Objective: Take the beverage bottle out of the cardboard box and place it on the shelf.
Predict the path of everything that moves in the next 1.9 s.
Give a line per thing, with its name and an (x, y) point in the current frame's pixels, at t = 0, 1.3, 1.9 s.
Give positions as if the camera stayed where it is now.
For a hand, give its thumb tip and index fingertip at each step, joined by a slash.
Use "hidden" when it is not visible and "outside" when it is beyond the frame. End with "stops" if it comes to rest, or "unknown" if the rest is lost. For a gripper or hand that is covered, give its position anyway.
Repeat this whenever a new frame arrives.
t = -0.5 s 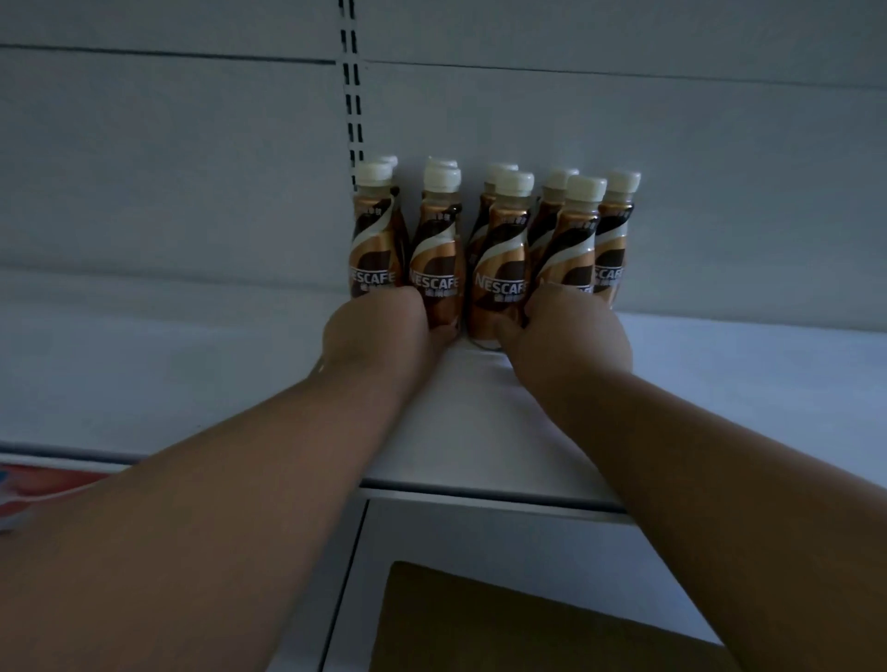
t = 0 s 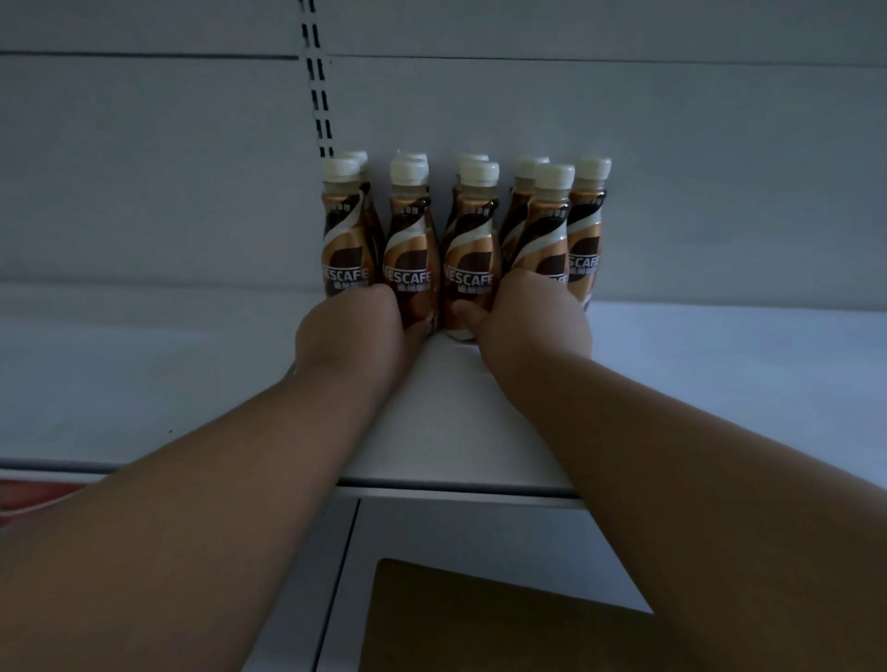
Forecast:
left hand: (437, 315)/(394, 327) (508, 329)/(501, 311) (521, 329)/(536, 305)
right hand: (461, 300)/(493, 309) (521, 311)/(545, 299) (592, 314)/(570, 294)

